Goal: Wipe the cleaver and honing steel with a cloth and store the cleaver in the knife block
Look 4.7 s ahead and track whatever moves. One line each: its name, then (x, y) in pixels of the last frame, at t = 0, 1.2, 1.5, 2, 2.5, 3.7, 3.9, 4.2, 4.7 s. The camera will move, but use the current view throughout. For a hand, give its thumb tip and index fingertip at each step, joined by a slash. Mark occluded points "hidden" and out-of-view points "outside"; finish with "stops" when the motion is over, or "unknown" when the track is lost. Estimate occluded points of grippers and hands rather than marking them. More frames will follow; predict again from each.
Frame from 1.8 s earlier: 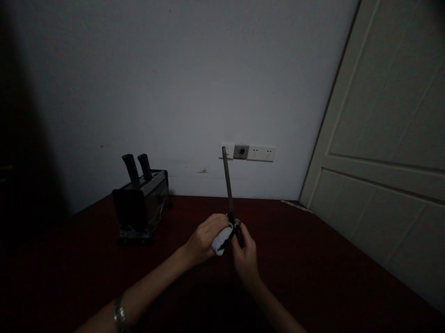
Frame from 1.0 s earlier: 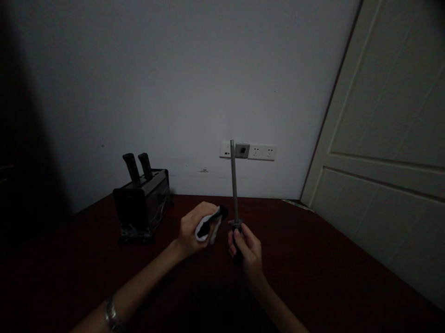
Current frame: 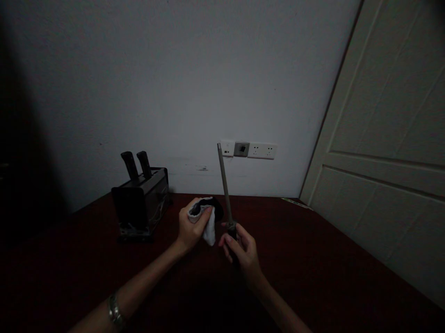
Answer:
black-handled honing steel: (228, 204) (234, 195) (222, 193) (221, 190) (217, 196) (223, 194) (215, 190) (213, 191) (216, 193)
black and white cloth: (208, 217) (211, 219) (209, 221) (220, 222) (223, 221) (219, 219) (222, 221) (222, 220) (212, 218)
left hand: (210, 209)/(209, 211) (213, 214)/(215, 212) (213, 218)/(216, 213) (221, 227)/(226, 216) (223, 226)/(229, 217) (222, 226)/(225, 213) (222, 227)/(230, 215) (222, 226)/(229, 213) (218, 220)/(220, 213)
right hand: (226, 233)/(225, 227) (232, 227)/(228, 229) (226, 224)/(220, 230) (224, 217)/(219, 220) (223, 223)/(220, 223) (226, 214)/(223, 219) (223, 220)/(223, 219) (222, 222)/(221, 218) (220, 214)/(218, 216)

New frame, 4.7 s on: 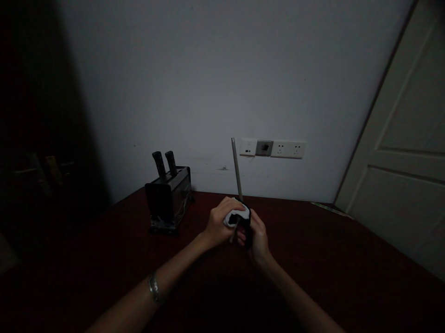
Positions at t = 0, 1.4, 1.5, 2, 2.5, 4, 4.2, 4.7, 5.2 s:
black-handled honing steel: (240, 192) (235, 184) (235, 184) (238, 189) (244, 187) (243, 190) (244, 185) (241, 184) (239, 188)
black and white cloth: (237, 217) (238, 213) (236, 213) (230, 211) (219, 198) (229, 210) (223, 206) (232, 212) (230, 207)
left hand: (244, 220)/(246, 213) (242, 219)/(249, 209) (241, 218)/(245, 209) (234, 210)/(240, 206) (223, 197)/(228, 193) (233, 206)/(235, 205) (225, 199)/(227, 198) (235, 209)/(239, 200) (236, 200)/(234, 201)
right hand: (245, 214)/(243, 216) (239, 219)/(244, 216) (238, 217)/(243, 216) (240, 215)/(244, 218) (244, 208)/(239, 206) (250, 210)/(241, 220) (251, 209)/(241, 216) (247, 211)/(242, 222) (246, 213)/(238, 222)

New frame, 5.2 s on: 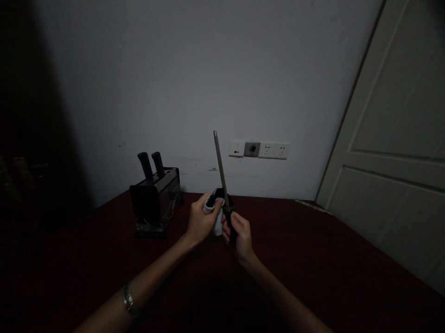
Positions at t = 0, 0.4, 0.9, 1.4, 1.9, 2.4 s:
black-handled honing steel: (225, 189) (225, 190) (248, 183) (231, 174) (205, 181) (187, 175)
black and white cloth: (216, 208) (217, 206) (220, 208) (215, 252) (204, 246) (204, 246)
left hand: (221, 201)/(220, 202) (224, 208)/(218, 205) (213, 215)/(222, 201) (231, 283)/(239, 237) (186, 233)/(201, 218) (187, 245)/(197, 242)
right hand: (231, 213)/(223, 222) (230, 213)/(226, 224) (247, 200)/(240, 207) (232, 194)/(224, 199) (206, 191)/(200, 196) (184, 184)/(178, 194)

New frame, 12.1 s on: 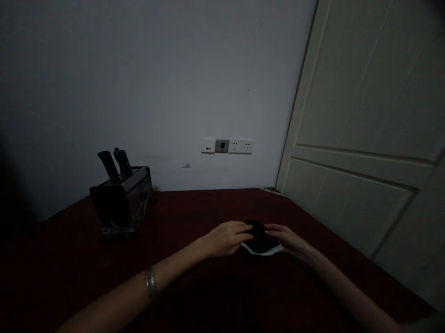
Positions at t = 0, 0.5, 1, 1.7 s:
black and white cloth: (260, 240) (340, 269) (343, 265) hidden
left hand: (242, 243)/(255, 240) (320, 288)/(337, 285) (334, 292)/(343, 271) (80, 146)/(87, 138)
right hand: (266, 232)/(262, 228) (341, 250)/(334, 246) unknown

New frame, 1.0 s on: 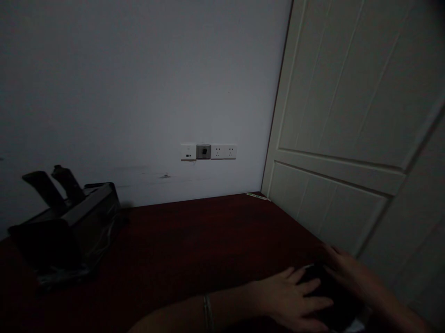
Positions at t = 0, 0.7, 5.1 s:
black and white cloth: (334, 298) hidden (322, 296)
left hand: outside/(334, 303) outside (207, 209)/(207, 208)

